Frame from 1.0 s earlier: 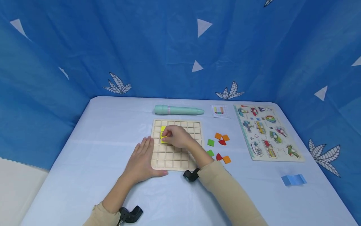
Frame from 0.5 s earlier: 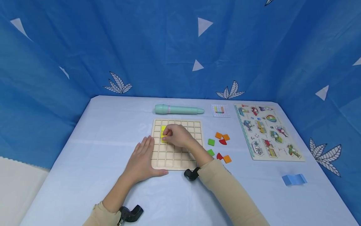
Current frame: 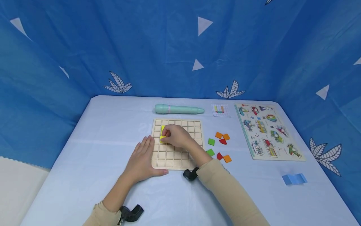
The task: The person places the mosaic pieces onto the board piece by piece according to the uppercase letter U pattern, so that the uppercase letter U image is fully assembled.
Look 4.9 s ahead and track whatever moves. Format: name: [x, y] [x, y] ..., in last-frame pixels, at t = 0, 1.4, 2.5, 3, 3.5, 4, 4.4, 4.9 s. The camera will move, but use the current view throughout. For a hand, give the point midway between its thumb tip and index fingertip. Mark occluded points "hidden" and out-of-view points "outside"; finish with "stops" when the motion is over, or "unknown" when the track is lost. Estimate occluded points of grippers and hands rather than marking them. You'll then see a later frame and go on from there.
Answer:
right hand: [161, 140] [166, 141] [210, 147] [217, 150] [217, 153] [217, 157] stops

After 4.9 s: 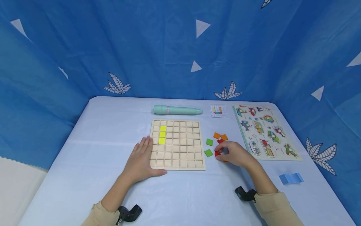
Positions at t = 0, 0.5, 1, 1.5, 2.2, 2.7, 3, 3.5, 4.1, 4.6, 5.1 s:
red quarter-circle tile: [217, 154] [217, 153] [217, 153] [217, 148] [206, 141] [195, 139] [185, 138] [169, 138] [164, 140] [161, 143] [161, 144]
right hand: [216, 157] [216, 156] [216, 157] [214, 151] [202, 143] [191, 141] [182, 140] [166, 141] [160, 143] [158, 146] [157, 147]

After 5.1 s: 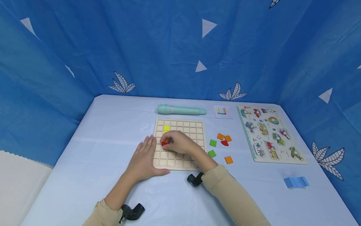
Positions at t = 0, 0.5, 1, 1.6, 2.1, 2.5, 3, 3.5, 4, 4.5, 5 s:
right hand: [161, 147] [160, 147] [162, 149] [171, 145] [195, 144] [210, 146] [213, 148] [212, 153] [210, 155] [213, 157] [211, 150]

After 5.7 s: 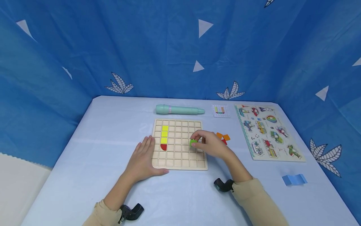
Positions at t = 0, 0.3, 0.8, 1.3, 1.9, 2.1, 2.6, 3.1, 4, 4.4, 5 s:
green square tile: [193, 143] [184, 141] [175, 142] [171, 144] [171, 145] stops
right hand: [191, 144] [182, 143] [172, 144] [169, 147] [168, 149] [168, 148] [167, 148] [170, 148] [201, 139] [209, 139] [211, 140]

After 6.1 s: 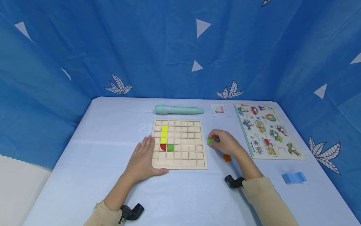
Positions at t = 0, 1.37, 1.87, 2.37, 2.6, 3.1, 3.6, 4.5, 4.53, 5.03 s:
green square tile: [211, 141] [184, 143] [178, 144] [177, 145] stops
right hand: [209, 143] [181, 146] [175, 147] [175, 148] [175, 148] [175, 148] [175, 149] [186, 144] [187, 143] [205, 141]

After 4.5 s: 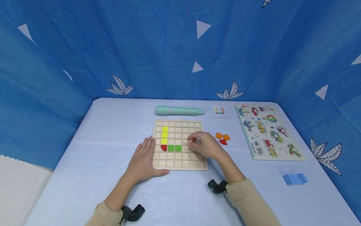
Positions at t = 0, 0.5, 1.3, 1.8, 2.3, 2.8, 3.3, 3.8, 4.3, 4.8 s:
red quarter-circle tile: [223, 142] [223, 142] [222, 142] [222, 141] [222, 142] [222, 143] [222, 145] [221, 141] [218, 139] [215, 137]
right hand: [187, 144] [206, 142] [222, 142] [222, 142] [222, 144] [222, 146] [222, 147] [219, 143] [215, 141] [212, 139]

